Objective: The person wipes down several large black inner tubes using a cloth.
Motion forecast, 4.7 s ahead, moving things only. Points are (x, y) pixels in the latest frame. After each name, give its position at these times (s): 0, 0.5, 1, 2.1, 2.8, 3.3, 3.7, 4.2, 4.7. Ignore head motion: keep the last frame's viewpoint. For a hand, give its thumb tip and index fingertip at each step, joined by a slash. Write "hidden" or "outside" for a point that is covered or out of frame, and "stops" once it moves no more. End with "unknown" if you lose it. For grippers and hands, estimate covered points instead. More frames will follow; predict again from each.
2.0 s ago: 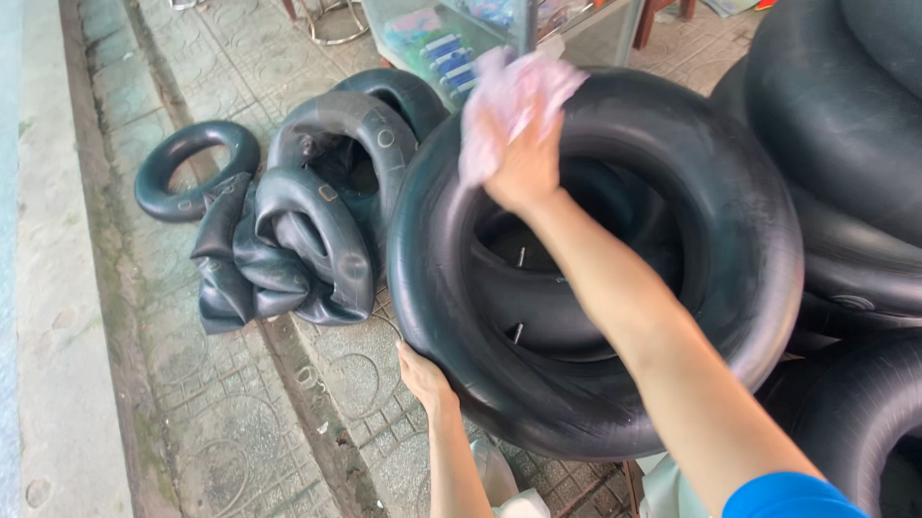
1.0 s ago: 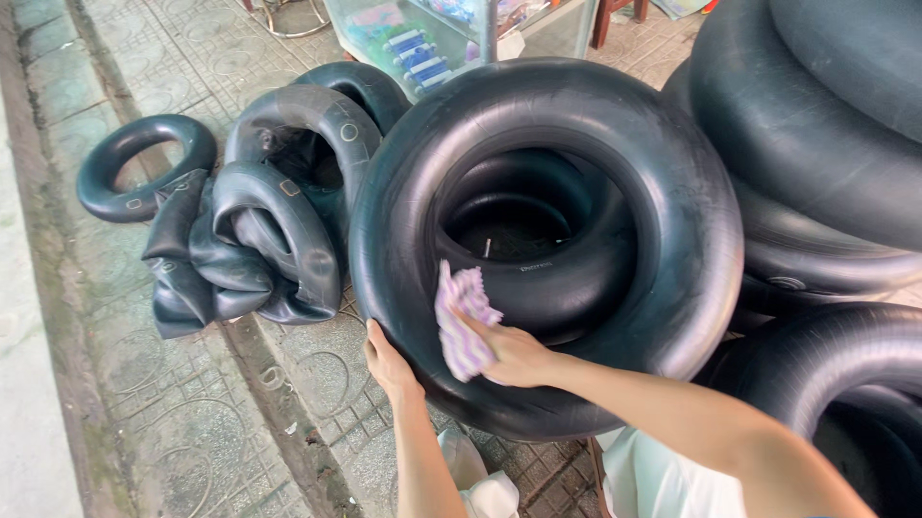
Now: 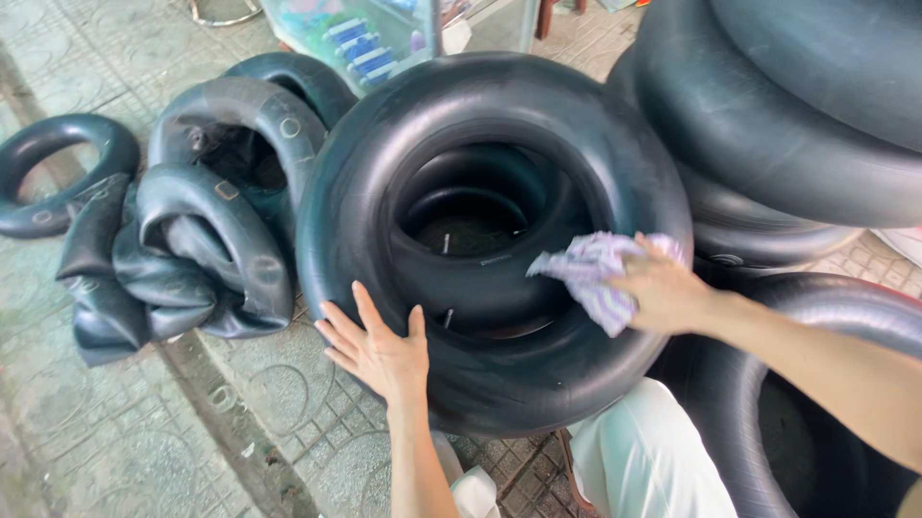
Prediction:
purple and white striped cloth: (602, 273) (601, 103) (393, 165) (443, 317) (457, 327) (434, 308) (570, 327) (593, 341) (645, 340)
large black inner tube: (493, 242) (492, 247) (505, 241) (488, 235) (490, 239) (502, 249) (646, 208) (641, 201) (559, 236)
left hand: (421, 313)/(356, 285) (419, 320)/(358, 291) (418, 320)/(355, 292) (390, 309)/(347, 297) (376, 320)/(339, 308) (328, 341)/(349, 337) (449, 403)/(334, 364) (601, 401)/(550, 367) (527, 390)/(507, 351)
right hand: (624, 310)/(598, 277) (585, 157)/(589, 111) (373, 211)/(367, 163) (479, 344)/(454, 323) (459, 361)/(438, 323) (411, 324)/(410, 287) (573, 367)/(555, 270) (607, 302)/(589, 291) (668, 313)/(661, 301)

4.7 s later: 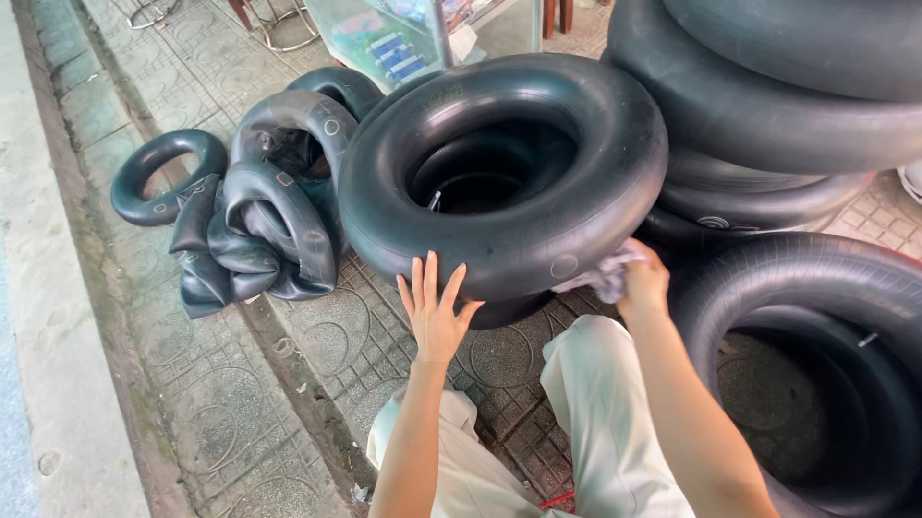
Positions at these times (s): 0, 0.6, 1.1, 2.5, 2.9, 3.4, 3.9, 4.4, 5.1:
purple and white striped cloth: (605, 273) (554, 245) (488, 271) (621, 176) (575, 233) (605, 146) (604, 185) (593, 106) (596, 174)
large black inner tube: (504, 173) (494, 171) (490, 166) (467, 169) (473, 164) (472, 144) (505, 141) (500, 156) (494, 153)
left hand: (484, 302)/(461, 266) (410, 270)/(374, 276) (378, 261)/(373, 268) (366, 265)/(370, 265) (399, 250)/(360, 271) (497, 242)/(455, 224) (540, 272)/(521, 243) (535, 275)/(512, 250) (528, 281)/(510, 255)
right hand: (626, 248)/(620, 237) (527, 300)/(506, 251) (515, 327)/(468, 294) (598, 228)/(591, 179) (559, 274)/(543, 232) (571, 188)/(583, 131) (573, 230)/(577, 185) (568, 144)/(571, 91) (576, 217)/(576, 175)

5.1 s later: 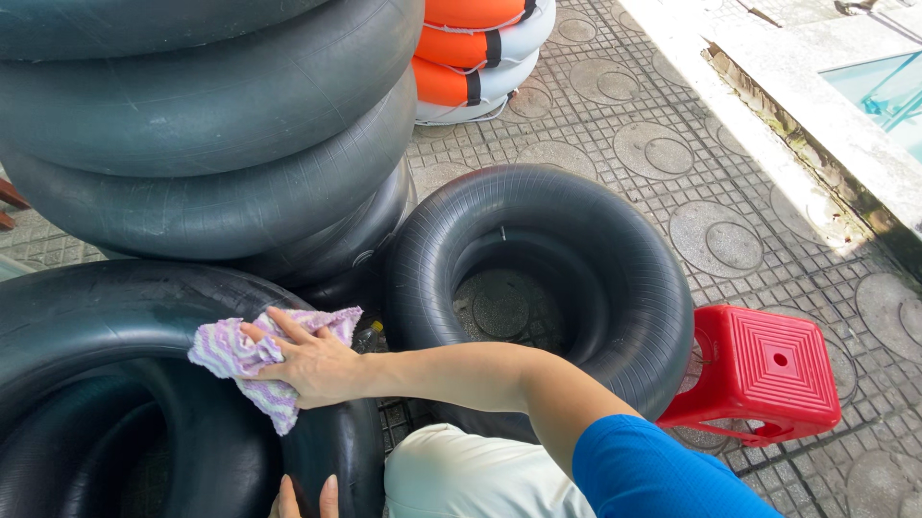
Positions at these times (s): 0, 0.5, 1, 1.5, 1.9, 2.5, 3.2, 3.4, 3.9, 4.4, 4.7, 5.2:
purple and white striped cloth: (267, 357) (176, 309) (136, 314) (233, 328) (166, 310) (110, 285) outside outside outside outside outside (273, 419)
large black inner tube: (137, 432) (142, 433) (147, 433) (141, 434) (129, 441) (82, 482) (115, 514) (116, 506) (133, 475) (121, 496) (91, 514) outside
right hand: (296, 407)/(249, 380) (200, 363)/(135, 328) (150, 364)/(82, 332) (256, 388)/(213, 346) (183, 365)/(130, 330) (135, 319)/(68, 307) outside outside outside outside outside (317, 469)/(249, 464)

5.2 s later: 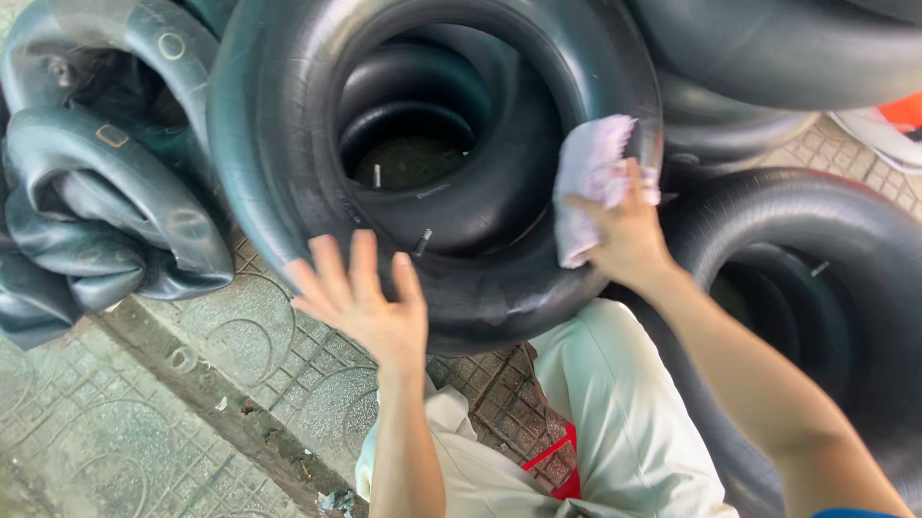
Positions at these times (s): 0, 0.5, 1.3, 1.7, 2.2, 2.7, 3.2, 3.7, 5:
purple and white striped cloth: (598, 184) (550, 202) outside (353, 139) (499, 207) (644, 170) (773, 132) outside outside
large black inner tube: (435, 144) (424, 139) (438, 141) (453, 134) (424, 134) (405, 135) (459, 90) (921, 128) (805, 294)
left hand: (417, 260)/(386, 238) (402, 261)/(342, 231) (401, 260)/(345, 233) (402, 260)/(343, 231) (366, 256)/(315, 240) (324, 262)/(257, 273) (442, 269)/(357, 262) (830, 299)/(720, 231) (679, 220)/(647, 197)
right hand: (574, 248)/(558, 196) (556, 248)/(542, 211) (509, 60)/outside (338, 129)/(350, 110) (533, 217)/(521, 210) (656, 161)/(644, 170) (773, 158)/(779, 130) outside outside

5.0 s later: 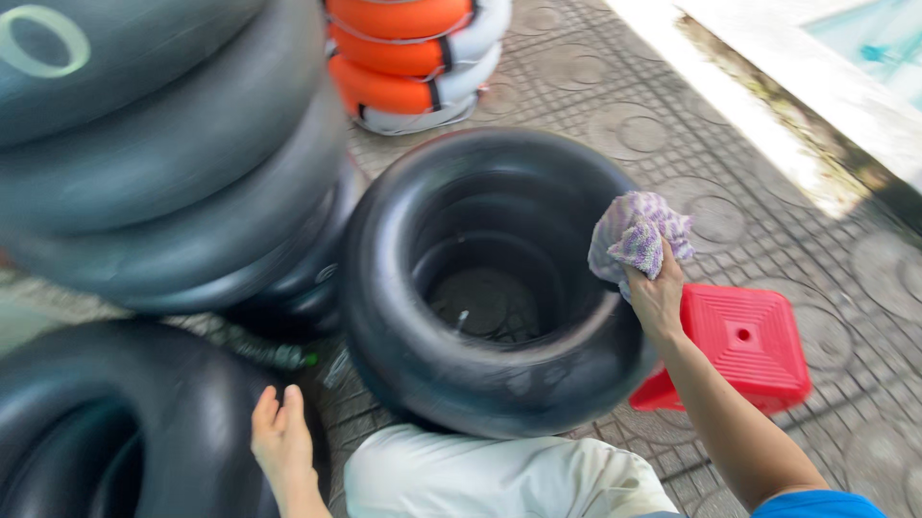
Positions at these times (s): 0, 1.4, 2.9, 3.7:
purple and white striped cloth: (638, 239) outside outside (206, 500)
black inner tube with yellow lettering: (130, 439) outside outside outside
left hand: (298, 385)/(279, 383) outside outside outside
right hand: (623, 255)/(636, 236) outside outside (244, 503)/(227, 493)

